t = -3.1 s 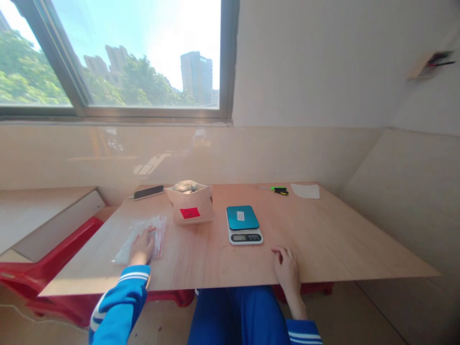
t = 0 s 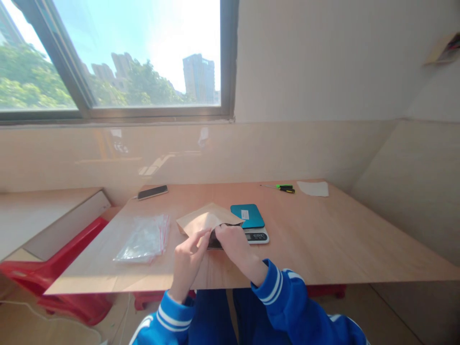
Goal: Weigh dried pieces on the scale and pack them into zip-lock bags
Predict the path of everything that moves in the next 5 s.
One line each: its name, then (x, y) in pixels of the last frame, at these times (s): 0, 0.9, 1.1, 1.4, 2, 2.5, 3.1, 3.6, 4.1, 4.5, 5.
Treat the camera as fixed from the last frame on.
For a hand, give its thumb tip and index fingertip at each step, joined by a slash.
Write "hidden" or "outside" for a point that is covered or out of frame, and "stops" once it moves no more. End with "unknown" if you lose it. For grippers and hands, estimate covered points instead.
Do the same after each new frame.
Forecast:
brown paper pouch with red label: (208, 223) (206, 209) (206, 209) (204, 206) (200, 207) stops
handful of dried slices: hidden (248, 210) (242, 211) (264, 206) (246, 215) (246, 215) (247, 216) (295, 229) stops
left hand: (204, 237)/(210, 230) (194, 221)/(194, 208) (193, 221)/(194, 208) (192, 219)/(192, 210) (191, 218)/(188, 212) (189, 218)/(188, 215) stops
right hand: (223, 231)/(219, 235) (250, 203)/(249, 205) (249, 204)/(250, 206) (269, 206)/(266, 211) (265, 213)/(264, 213) (277, 228)/(272, 227) (242, 218)/(239, 214) (277, 230)/(270, 225) (260, 229)/(255, 232) (275, 233)/(265, 232) (271, 236)/(262, 235)

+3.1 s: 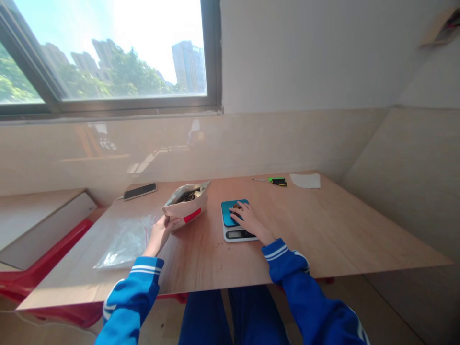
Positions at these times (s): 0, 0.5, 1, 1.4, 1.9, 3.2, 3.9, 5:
handful of dried slices: (238, 213) (286, 224) (288, 224) (288, 224) (288, 224) (285, 222) (254, 206) (240, 212)
right hand: (233, 214)/(230, 210) (268, 225)/(262, 220) (250, 225)/(247, 228) (266, 229)/(257, 228) (262, 232)/(253, 231) (274, 226)/(272, 221) (252, 210)/(253, 204) (207, 200)/(196, 207)

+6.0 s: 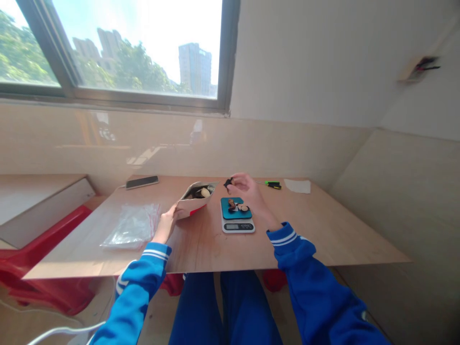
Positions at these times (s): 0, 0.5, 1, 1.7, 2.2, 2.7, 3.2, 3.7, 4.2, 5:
brown paper pouch with red label: (194, 200) (191, 196) (187, 193) (187, 194) (196, 210) (195, 211) (195, 208) (199, 206) (185, 193) (186, 187)
dark dried piece: (229, 183) (235, 210) stops
brown dried slice: hidden hidden hidden hidden hidden hidden (211, 202) (247, 184) (242, 196) (242, 196)
left hand: (181, 210)/(183, 203) (181, 208)/(180, 205) (177, 205)/(176, 211) (177, 206)/(177, 210) (179, 222)/(183, 211) (179, 222)/(184, 210) (176, 219)/(180, 208) (178, 217)/(180, 208) (176, 206)/(176, 212) (177, 197)/(174, 196)
right hand: (227, 189)/(229, 181) (238, 205)/(237, 201) (273, 217)/(269, 217) (273, 216)/(269, 217) (215, 213)/(205, 215) (212, 212)/(206, 217) (218, 202)/(216, 201) (250, 187)/(250, 186) (247, 197)/(243, 197) (283, 229)/(279, 231)

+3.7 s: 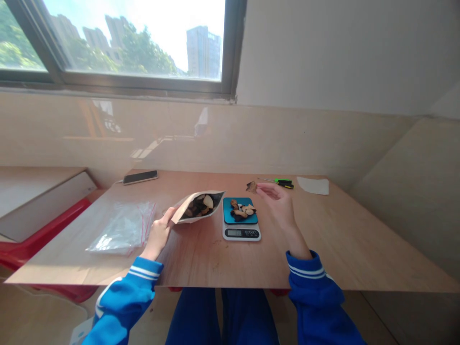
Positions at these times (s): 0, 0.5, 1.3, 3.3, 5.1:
brown paper pouch with red label: (197, 207) (182, 192) (183, 185) (188, 189) (197, 202)
brown dried slice: (252, 186) (244, 201) stops
left hand: (173, 219)/(176, 208) (171, 207)/(171, 213) (173, 197)/(170, 195) (181, 202)/(178, 192) (184, 211)/(187, 203)
right hand: (256, 190)/(255, 187) (252, 199)/(247, 198) (294, 240)/(288, 240) (286, 240)/(278, 239) (212, 201)/(209, 204)

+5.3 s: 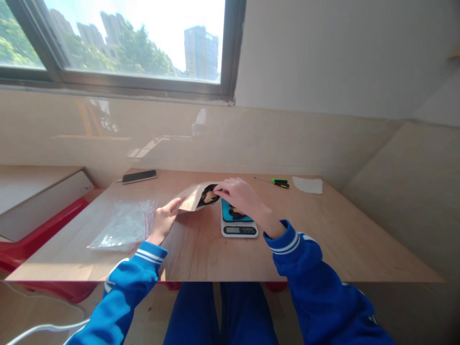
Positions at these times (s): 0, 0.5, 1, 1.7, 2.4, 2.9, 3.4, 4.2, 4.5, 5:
brown paper pouch with red label: (197, 197) (179, 182) (179, 182) (183, 183) (181, 183) stops
tan dried slice: (212, 195) (228, 199) (229, 204) (209, 211) (214, 208) (224, 207) (217, 210) (228, 206) stops
left hand: (182, 208)/(184, 199) (169, 190)/(169, 188) (170, 191)/(170, 187) (172, 194)/(172, 189) (171, 194)/(172, 188) (170, 195)/(171, 191) stops
right hand: (217, 192)/(215, 194) (232, 197)/(231, 198) (232, 197)/(230, 199) (258, 221)/(252, 221) (216, 212)/(213, 209) (247, 211)/(243, 204) (243, 224)/(237, 218) (239, 209)/(233, 204) (286, 237)/(279, 235) (286, 237)/(279, 237)

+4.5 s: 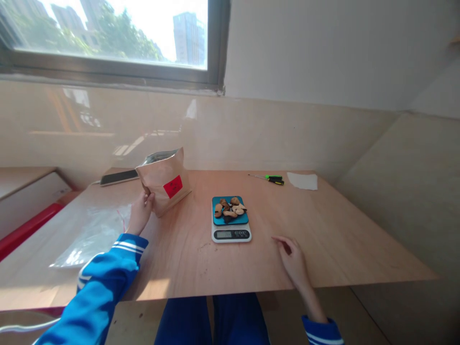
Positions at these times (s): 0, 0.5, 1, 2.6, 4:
brown dried slice: (235, 200) (235, 200) (235, 200) (274, 227) (274, 228)
left hand: (153, 195)/(154, 197) (153, 196)/(154, 196) (152, 200)/(143, 192) (103, 239)/(100, 221) unknown
right hand: (281, 239)/(274, 236) (281, 239)/(274, 239) (266, 235)/(261, 230) (279, 233)/(280, 227) (248, 278)/(236, 276)

